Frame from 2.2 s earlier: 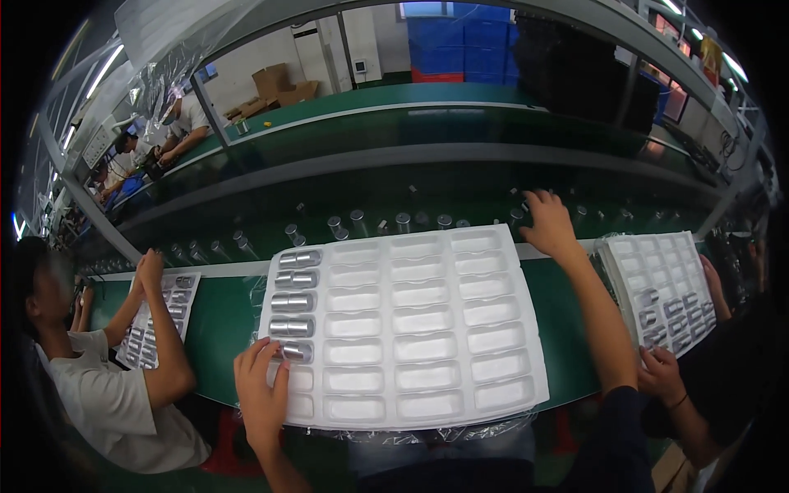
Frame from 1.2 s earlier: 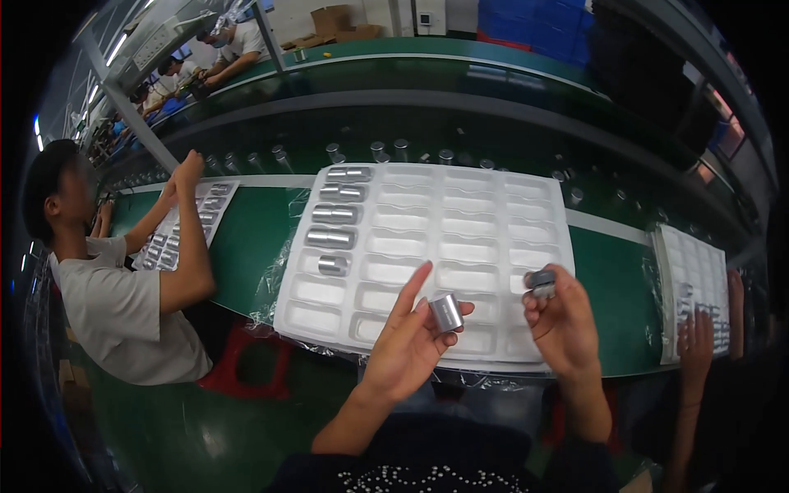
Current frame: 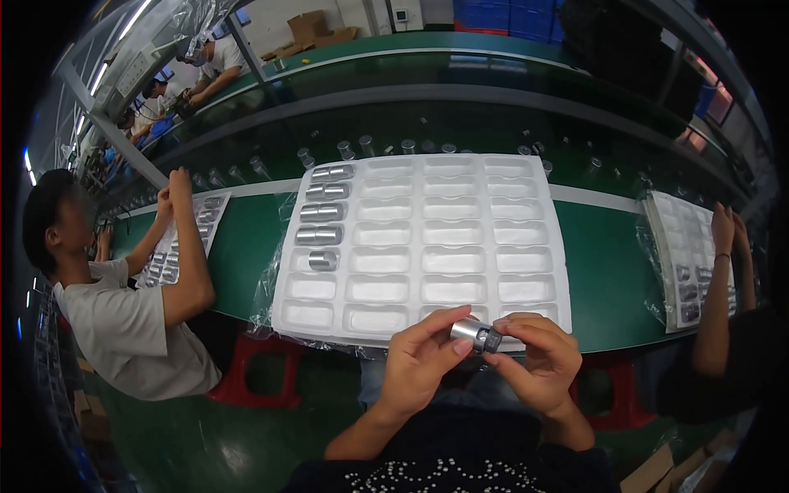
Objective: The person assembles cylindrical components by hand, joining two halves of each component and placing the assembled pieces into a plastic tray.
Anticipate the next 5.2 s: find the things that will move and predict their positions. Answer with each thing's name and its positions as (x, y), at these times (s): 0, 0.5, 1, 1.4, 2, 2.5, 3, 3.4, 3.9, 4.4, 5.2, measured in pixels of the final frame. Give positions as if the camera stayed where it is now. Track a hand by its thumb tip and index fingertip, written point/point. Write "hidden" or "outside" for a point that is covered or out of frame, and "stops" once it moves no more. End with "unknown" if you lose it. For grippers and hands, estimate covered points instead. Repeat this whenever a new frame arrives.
silver cylindrical shell: (467, 333) (481, 329) (478, 329) (577, 157) hidden hidden hidden hidden hidden hidden hidden
silver cylindrical shell: (322, 260) (322, 260) (322, 260) (320, 259) (314, 264) (437, 303) (466, 318) (477, 322) (472, 329) (468, 330) (464, 329)
dark gray pronged insert: (491, 340) (497, 342) (456, 357) hidden hidden hidden hidden hidden hidden hidden hidden
dark gray pronged insert: hidden hidden hidden hidden hidden (518, 217) (512, 298) (513, 292) (493, 314) (483, 324) (480, 324)
left hand: (465, 348)/(468, 310) (479, 352)/(481, 304) (489, 359)/(485, 306) (324, 273)/(313, 248) (312, 276)/(304, 249) (431, 312)/(439, 281) (446, 309)/(473, 296) (458, 320)/(474, 297) (446, 312)/(477, 312) (458, 319)/(477, 310) (459, 329)/(473, 310)
right hand: (491, 357)/(507, 322) (498, 354)/(514, 327) (486, 352)/(484, 342) (569, 164)/(575, 148) (511, 146)/(512, 144) (537, 210)/(507, 197) (519, 312)/(522, 273) (533, 285)/(517, 277) (504, 318)/(499, 292) (494, 330)/(488, 308) (481, 337)/(483, 321)

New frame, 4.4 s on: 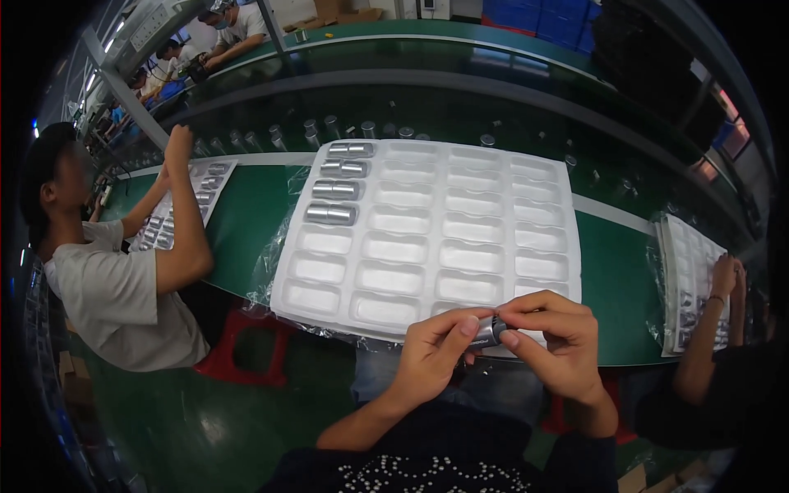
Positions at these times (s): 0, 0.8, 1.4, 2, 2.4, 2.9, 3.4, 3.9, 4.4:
silver cylindrical shell: (481, 333) (477, 332) (481, 335) (472, 336) (464, 330) (479, 323) hidden hidden hidden
dark gray pronged insert: (499, 329) (495, 328) (484, 356) (478, 357) (475, 349) (483, 341) hidden hidden hidden
left hand: (472, 320)/(490, 312) (472, 330)/(488, 313) (503, 370)/(506, 304) (491, 367)/(496, 316) (489, 362)/(489, 297) (495, 351)/(496, 294) (327, 256)/(322, 239) (330, 237)/(326, 206) (348, 221)/(348, 205)
right hand: (509, 337)/(506, 314) (495, 341)/(500, 326) (485, 359)/(503, 348) (484, 365)/(494, 355) (492, 354)/(494, 341) (492, 336)/(496, 323) (571, 186)/(574, 175) (554, 146)/(555, 138) (587, 170)/(567, 166)

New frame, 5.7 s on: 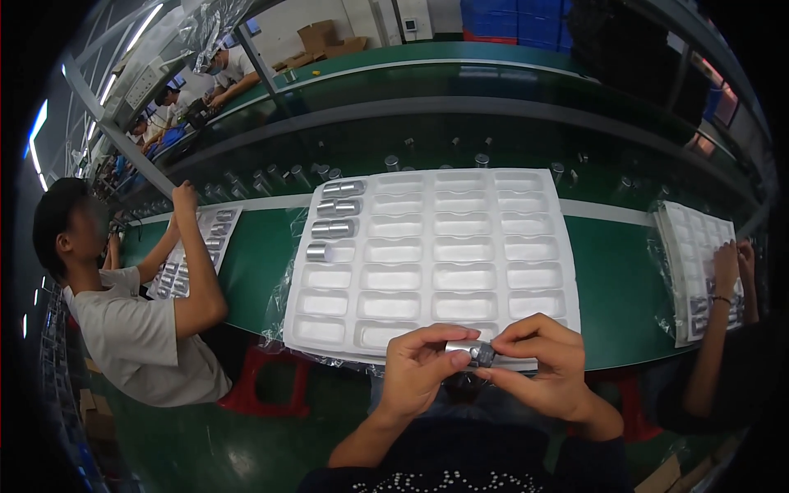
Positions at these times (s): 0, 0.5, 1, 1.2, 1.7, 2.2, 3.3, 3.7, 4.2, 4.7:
silver cylindrical shell: (461, 352) (472, 330) (470, 329) (584, 177) hidden hidden hidden hidden hidden hidden
silver cylindrical shell: (317, 251) (317, 251) (317, 251) (317, 251) (309, 252) (411, 305) (465, 341) (463, 344) (454, 348) (565, 169)
dark gray pronged insert: hidden hidden hidden hidden hidden (515, 223) (497, 321) (481, 341) (458, 364) hidden
left hand: (464, 361)/(463, 332) (493, 362)/(484, 307) (480, 365)/(476, 315) (366, 285)/(361, 245) (320, 260)/(314, 242) (416, 327)/(409, 287) (457, 344)/(471, 322) (453, 332)/(476, 327) (488, 365)/(483, 333) (351, 260)/(338, 219)
right hand: (486, 376)/(495, 345) (486, 363)/(494, 343) (488, 346)/(487, 335) (572, 183)/(579, 160) (552, 181)/(553, 172) (527, 215)/(512, 202) (502, 343)/(500, 307) (492, 361)/(484, 332) (478, 369)/(476, 348) (554, 180)/(558, 160)

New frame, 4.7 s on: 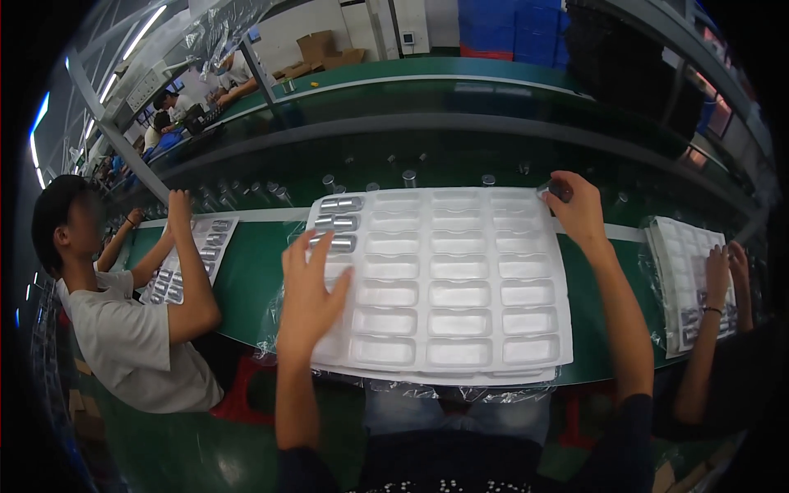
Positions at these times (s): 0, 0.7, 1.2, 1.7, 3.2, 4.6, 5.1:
silver cylindrical shell: (318, 243) (316, 244) (392, 307) (439, 352) (448, 371) hidden hidden
dark gray pronged insert: hidden hidden hidden (513, 285) (470, 371) hidden hidden
left hand: (348, 277)/(335, 236) (322, 255)/(317, 238) (374, 313)/(385, 286) (447, 372)/(439, 326) (454, 377)/(464, 351) (340, 269)/(339, 245) (340, 258)/(335, 247)
right hand: (546, 199)/(551, 179) (510, 169)/(511, 166) (511, 179)/(507, 170) (521, 299)/(509, 259) (479, 387)/(472, 367) (539, 185)/(534, 175) (536, 163)/(525, 151)

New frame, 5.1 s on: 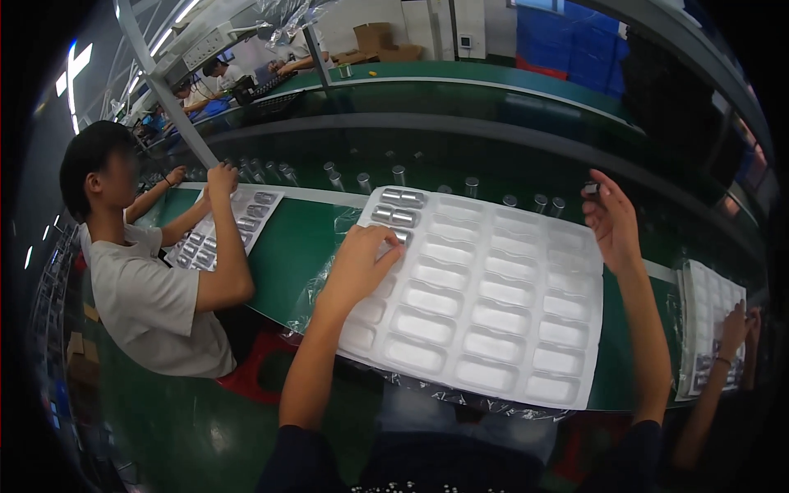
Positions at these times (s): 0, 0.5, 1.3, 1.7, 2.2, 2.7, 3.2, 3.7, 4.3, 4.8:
silver cylindrical shell: (399, 238) (422, 279) (496, 367) (499, 369) (512, 355) (625, 230) hidden hidden hidden hidden
silver cylindrical shell: (403, 218) (403, 218) (403, 218) (403, 218) (403, 218) (403, 218) (407, 214) (445, 287) (511, 347) (512, 356)
dark gray pronged insert: (590, 191) (542, 296) (515, 366) (514, 371) hidden hidden hidden hidden hidden hidden
dark gray pronged insert: hidden hidden hidden hidden hidden hidden hidden (586, 182) (546, 342) (534, 353)
left hand: (397, 249)/(393, 237) (408, 270)/(411, 252) (496, 355)/(506, 347) (503, 359)/(511, 346) (521, 377)/(522, 332) (398, 225)/(403, 208) (407, 224)/(406, 210) (434, 292)/(440, 268) (499, 358)/(507, 327) (507, 371)/(511, 336)
right hand: (599, 191)/(590, 177) (546, 308)/(548, 276) (521, 383)/(527, 356) (518, 388)/(519, 365) (518, 369)/(527, 352) (617, 236)/(625, 216) (562, 193)/(569, 191) (590, 189)/(586, 172) (556, 352)/(547, 319) (537, 370)/(538, 338)

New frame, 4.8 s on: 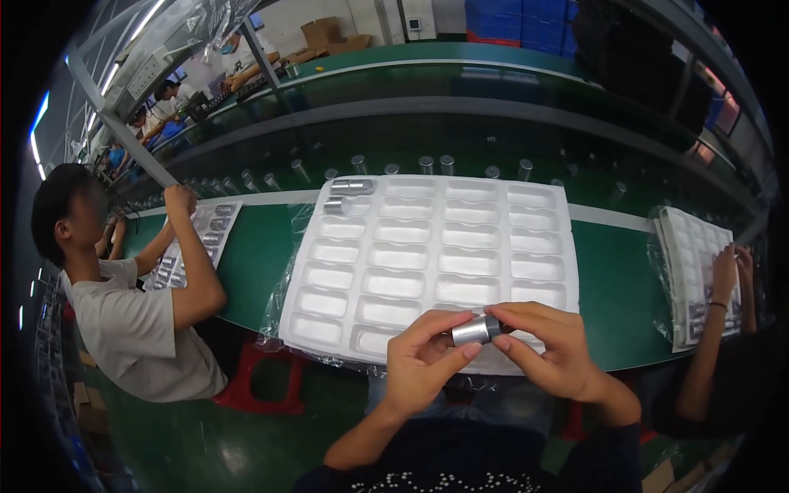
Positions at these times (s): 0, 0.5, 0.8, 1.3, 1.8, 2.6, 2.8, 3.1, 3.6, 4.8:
silver cylindrical shell: (470, 332) (461, 325) (463, 327) (583, 181) hidden hidden hidden hidden hidden hidden
silver cylindrical shell: (340, 187) (340, 187) (340, 187) (340, 187) (339, 193) (384, 252) (448, 313) (463, 347) (468, 365) (467, 355)
dark gray pronged insert: (494, 325) (476, 341) hidden hidden hidden hidden hidden hidden hidden hidden
dark gray pronged insert: hidden hidden hidden hidden hidden (538, 240) (524, 302) (516, 331) (493, 342) (483, 369)
left hand: (471, 347)/(468, 310) (482, 352)/(475, 298) (482, 345)/(478, 300) (351, 203)/(353, 177) (345, 205)/(347, 182) (369, 254)/(382, 224) (424, 309)/(449, 285) (462, 358)/(462, 323) (459, 373)/(474, 340) (493, 386)/(485, 331)
right hand: (501, 343)/(496, 308) (482, 354)/(485, 329) (483, 347)/(483, 323) (580, 182)/(585, 167) (551, 171)/(548, 161) (552, 255)/(538, 217) (526, 319)/(519, 278) (520, 349)/(522, 309) (504, 359)/(499, 326) (503, 372)/(496, 361)

